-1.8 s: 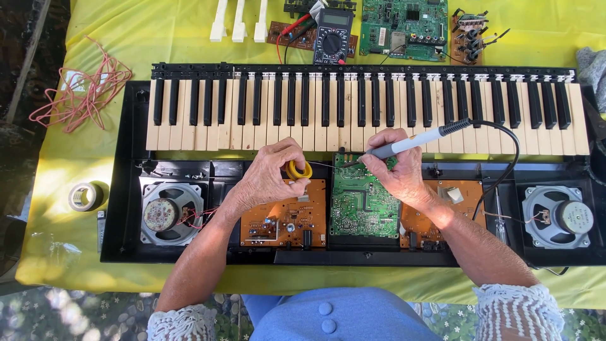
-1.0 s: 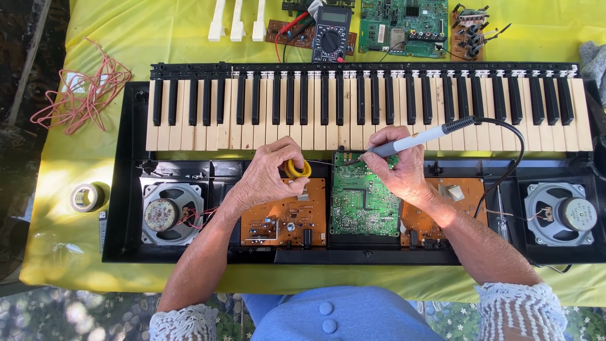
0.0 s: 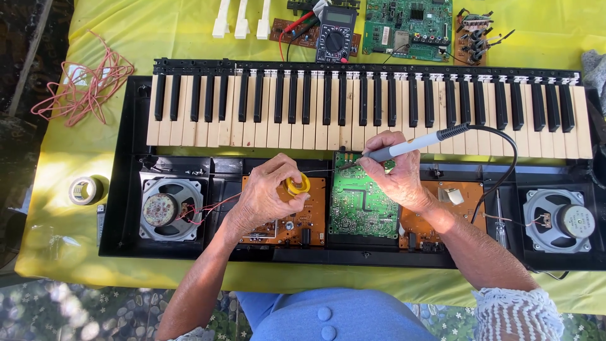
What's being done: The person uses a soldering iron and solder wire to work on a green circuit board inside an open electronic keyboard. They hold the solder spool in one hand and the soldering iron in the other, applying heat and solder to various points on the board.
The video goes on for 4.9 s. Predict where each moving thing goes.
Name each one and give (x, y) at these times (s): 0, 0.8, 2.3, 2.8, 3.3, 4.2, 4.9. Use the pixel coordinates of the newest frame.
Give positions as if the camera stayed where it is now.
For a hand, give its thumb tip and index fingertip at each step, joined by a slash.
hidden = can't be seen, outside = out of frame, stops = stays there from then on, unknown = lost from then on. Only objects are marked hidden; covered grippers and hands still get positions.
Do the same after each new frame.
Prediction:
yellow solder wire spool: (297, 185) (299, 187) (312, 192) (315, 194) (314, 194) (315, 197) (320, 195)
left hand: (303, 194)/(297, 183) (306, 195)/(298, 186) (322, 199)/(312, 192) (322, 202)/(315, 195) (323, 201)/(312, 195) (324, 204)/(314, 199) (328, 203)/(318, 196)

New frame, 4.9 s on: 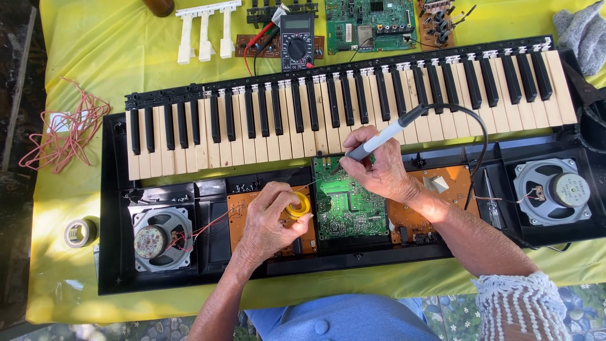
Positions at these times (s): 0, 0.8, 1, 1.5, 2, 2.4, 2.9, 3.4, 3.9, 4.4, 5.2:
yellow solder wire spool: (298, 205) (302, 204) (302, 204) (304, 206) (305, 208) (307, 205) (312, 207) (312, 203) (316, 205) (321, 204) (313, 205)
left hand: (308, 211)/(296, 207) (312, 210)/(300, 206) (311, 210)/(300, 205) (313, 214)/(302, 209) (315, 212)/(304, 209) (317, 211)/(305, 209) (321, 213)/(312, 207) (321, 210)/(311, 203) (323, 213)/(316, 205) (327, 213)/(320, 204) (322, 211)/(311, 205)
right hand: (343, 157)/(347, 146) (346, 156)/(350, 144) (346, 157)/(349, 144) (346, 157)/(351, 145) (345, 158)/(349, 147) (347, 159)/(349, 146) (349, 159)/(350, 147) (349, 157)/(351, 145) (353, 155)/(355, 143) (356, 153)/(358, 141) (348, 159)/(351, 147)

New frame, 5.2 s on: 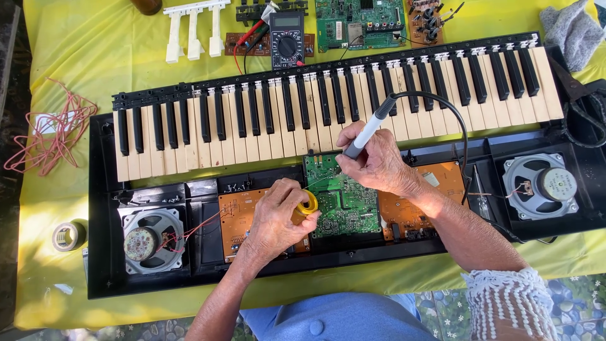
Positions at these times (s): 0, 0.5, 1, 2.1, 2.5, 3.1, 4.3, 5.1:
white and grey soldering iron: (367, 133) (369, 133) (374, 130) (373, 131) (381, 125) (373, 130) (374, 135) (377, 135)
yellow solder wire spool: (306, 204) (304, 203) (307, 200) (307, 199) (317, 197) (309, 200) (299, 199) (296, 194)
left hand: (315, 209)/(304, 203) (316, 207)/(303, 205) (315, 207)/(305, 201) (315, 206)/(306, 200) (321, 205)/(314, 198) (318, 207)/(308, 200) (309, 205)/(296, 201) (306, 200)/(294, 197)
right hand: (340, 157)/(343, 145) (340, 156)/(343, 144) (345, 153)/(345, 141) (343, 153)/(345, 141) (349, 147)/(351, 135) (344, 152)/(346, 140) (338, 154)/(342, 141) (339, 149)/(343, 136)

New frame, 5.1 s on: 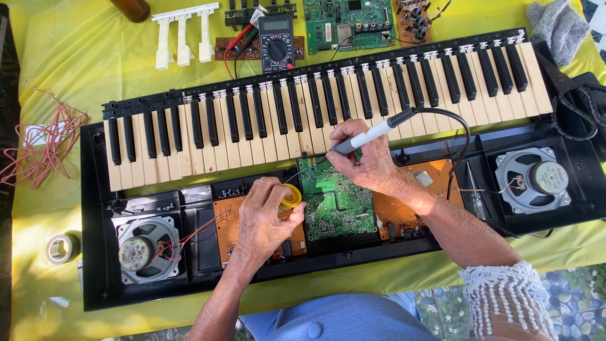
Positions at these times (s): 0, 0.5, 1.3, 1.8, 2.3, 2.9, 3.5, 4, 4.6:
white and grey soldering iron: (367, 135) (368, 138) (361, 146) stops
yellow solder wire spool: (290, 197) (288, 203) (280, 206) (279, 210) (275, 215) (283, 210) (288, 212) stops
left hand: (300, 203)/(287, 200) (298, 209)/(287, 205) (292, 211)/(280, 209) (289, 214)/(277, 212) (287, 217)/(275, 214) (293, 216)/(282, 211) (296, 217)/(286, 213) (297, 219)/(285, 214) (298, 224)/(286, 219)
right hand: (330, 151)/(334, 137) (330, 154)/(333, 140) (323, 161)/(327, 146) (321, 164)/(326, 149) (320, 165)/(323, 149) (322, 165)/(325, 148) (325, 164)/(327, 149) (325, 166)/(327, 150) (326, 170)/(326, 154)

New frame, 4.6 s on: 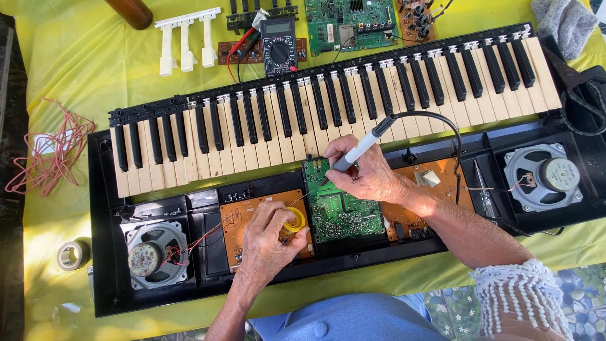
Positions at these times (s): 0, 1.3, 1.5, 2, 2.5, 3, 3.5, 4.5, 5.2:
white and grey soldering iron: (361, 148) (357, 150) (356, 150) (354, 153) (370, 137) (395, 139) (378, 170) (386, 181) (384, 186)
yellow solder wire spool: (294, 220) (288, 224) (288, 226) (286, 232) (286, 236) (287, 236) (290, 238) (282, 241) (283, 235)
left hand: (303, 227)/(291, 222) (300, 230)/(287, 226) (300, 232)/(287, 229) (298, 236)/(285, 233) (297, 238)/(286, 234) (302, 242)/(287, 233) (302, 243)/(289, 233) (296, 246)/(281, 230) (296, 239)/(281, 223)
right hand: (330, 172)/(330, 156) (328, 174)/(326, 161) (326, 177)/(325, 163) (325, 177)/(323, 163) (329, 154)/(332, 142) (354, 165)/(347, 160) (337, 187)/(336, 173) (341, 195)/(340, 181) (340, 199)/(340, 186)

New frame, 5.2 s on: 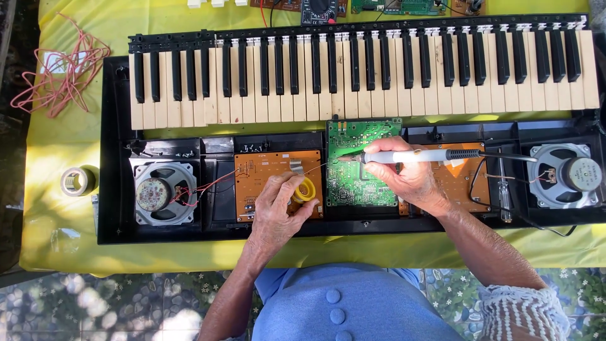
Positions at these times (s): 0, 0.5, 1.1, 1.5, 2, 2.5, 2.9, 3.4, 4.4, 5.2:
white and grey soldering iron: (415, 156) (414, 158) (413, 161) (400, 158) (415, 154) (420, 153) (424, 163) (413, 167) (417, 170) (412, 169)
left hand: (315, 196)/(304, 178) (316, 198)/(307, 179) (315, 203)/(308, 185) (317, 203)/(308, 184) (318, 205)/(307, 192) (310, 203)/(300, 184) (314, 205)/(307, 184) (312, 207)/(305, 189) stops
right hand: (366, 164)/(369, 150) (366, 166)/(370, 152) (365, 169)/(367, 155) (367, 170)/(368, 154) (376, 170)/(378, 152) (378, 167)/(378, 150) (367, 171)/(370, 158) (366, 173)/(370, 160) stops

